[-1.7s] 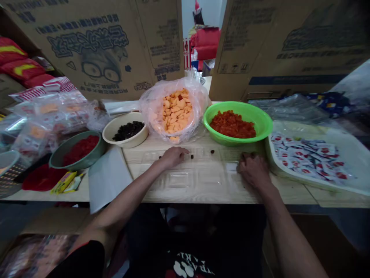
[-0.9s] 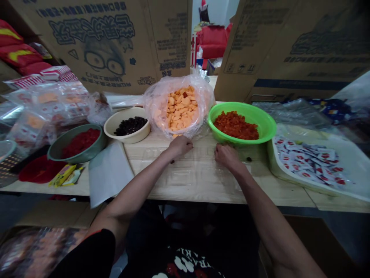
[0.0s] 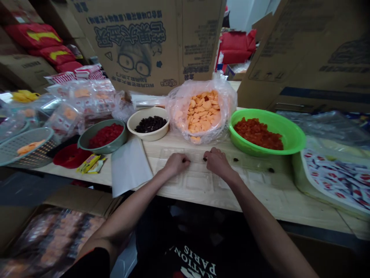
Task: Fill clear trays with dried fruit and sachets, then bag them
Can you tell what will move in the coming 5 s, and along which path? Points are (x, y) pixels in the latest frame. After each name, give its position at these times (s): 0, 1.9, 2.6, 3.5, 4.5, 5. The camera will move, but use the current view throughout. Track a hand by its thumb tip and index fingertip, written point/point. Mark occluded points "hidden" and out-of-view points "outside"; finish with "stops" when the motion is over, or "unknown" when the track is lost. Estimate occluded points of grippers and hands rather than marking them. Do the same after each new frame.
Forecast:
handful of red-orange dried fruit: hidden (238, 126) (178, 147) (161, 159) (164, 156) (165, 154)
left hand: (188, 162)/(189, 163) (173, 140)/(176, 142) (158, 151)/(160, 149) (159, 153)/(160, 154) (178, 147)/(180, 148) (185, 148)/(188, 149)
right hand: (211, 160)/(205, 158) (233, 122)/(230, 128) (170, 144)/(168, 144) (170, 149)/(168, 152) (193, 147)/(192, 151) (194, 148)/(192, 149)

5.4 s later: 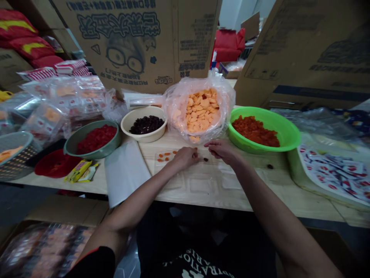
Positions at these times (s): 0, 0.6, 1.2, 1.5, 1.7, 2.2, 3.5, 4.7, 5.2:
handful of red-orange dried fruit: hidden hidden hidden hidden hidden hidden (265, 134) (251, 158) (252, 159)
left hand: (197, 159)/(197, 159) (190, 156)/(192, 157) (193, 148)/(193, 149) (187, 151)/(191, 148) (196, 157)/(200, 156) (200, 156)/(202, 156) (212, 154)/(213, 154) (222, 158)/(222, 159) (221, 160)/(224, 161)
right hand: (207, 148)/(205, 147) (206, 155)/(201, 155) (203, 152)/(198, 152) (210, 154)/(205, 155) (214, 151)/(208, 151) (215, 154)/(209, 155) (253, 138)/(252, 134) (240, 160)/(231, 158) (239, 164)/(230, 161)

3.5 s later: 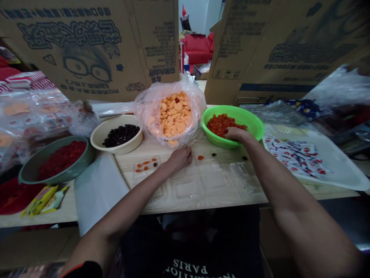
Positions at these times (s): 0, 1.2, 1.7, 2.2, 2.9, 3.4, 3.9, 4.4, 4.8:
handful of red-orange dried fruit: (228, 133) (210, 159) (210, 161) (217, 155) stops
handful of red-orange dried fruit: hidden hidden hidden hidden hidden hidden (226, 133) (237, 127) (234, 158)
left hand: (190, 156)/(191, 156) (200, 159)/(201, 159) (199, 161)/(202, 161) (205, 159)/(209, 160) (216, 165)/(218, 162) (205, 154)/(208, 155) (219, 169)/(220, 154) (219, 161)/(217, 153) (244, 211)/(243, 198)
right hand: (226, 135)/(225, 131) (216, 158)/(209, 157) (216, 162)/(208, 160) (226, 138)/(225, 135) (231, 129)/(231, 125) (226, 137)/(219, 133) (226, 138)/(223, 133) (235, 122)/(230, 124) (235, 162)/(228, 161)

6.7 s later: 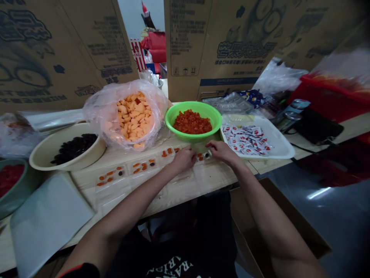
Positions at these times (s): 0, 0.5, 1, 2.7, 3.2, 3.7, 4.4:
white and red sachet: hidden hidden hidden hidden hidden (231, 135) (146, 155)
white and red sachet: hidden hidden hidden hidden hidden (234, 134) (148, 150)
left hand: (194, 158)/(196, 158) (198, 157)/(199, 157) (205, 153)/(206, 154) (131, 216)/(133, 203) unknown
right hand: (212, 149)/(206, 147) (211, 150)/(205, 144) (219, 161)/(212, 157) (223, 150)/(221, 136) (228, 138)/(230, 135) (226, 128)/(225, 129) (145, 154)/(146, 159)

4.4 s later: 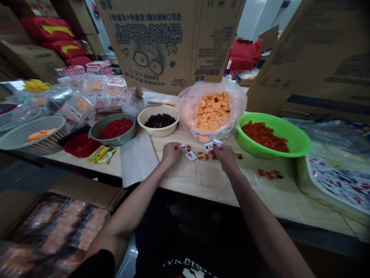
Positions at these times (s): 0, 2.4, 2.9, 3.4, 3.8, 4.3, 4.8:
white and red sachet: (182, 148) (176, 159) stops
white and red sachet: (209, 147) hidden hidden (199, 163) stops
white and red sachet: (217, 143) (217, 167) (222, 163) (217, 164) (213, 165) stops
white and red sachet: hidden (339, 167) (243, 158) (245, 165) (246, 165) (226, 164) (224, 163)
white and red sachet: hidden hidden hidden hidden hidden (346, 162) (287, 190)
left hand: (182, 148)/(184, 149) (211, 181)/(213, 166) (220, 173)/(220, 167) (218, 161)/(220, 163) (247, 174)/(244, 164) (256, 188)/(255, 174) (270, 199)/(273, 189)
right hand: (211, 146)/(210, 150) (321, 166)/(316, 167) (246, 166)/(239, 164) (304, 167)/(294, 160) unknown

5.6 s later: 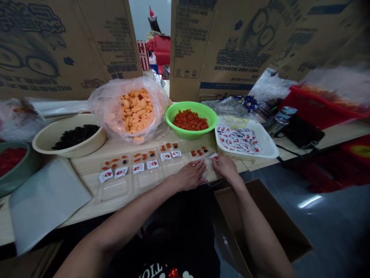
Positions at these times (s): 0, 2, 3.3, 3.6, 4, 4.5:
white and red sachet: (214, 156) (203, 159) (203, 159) hidden hidden hidden
handful of pale orange fruit slices: hidden (134, 134) (113, 191) stops
right hand: (215, 159)/(217, 159) (134, 137)/(139, 131) (135, 152)/(134, 153) (146, 127)/(144, 120) (142, 117)/(142, 105) (146, 111)/(148, 113)

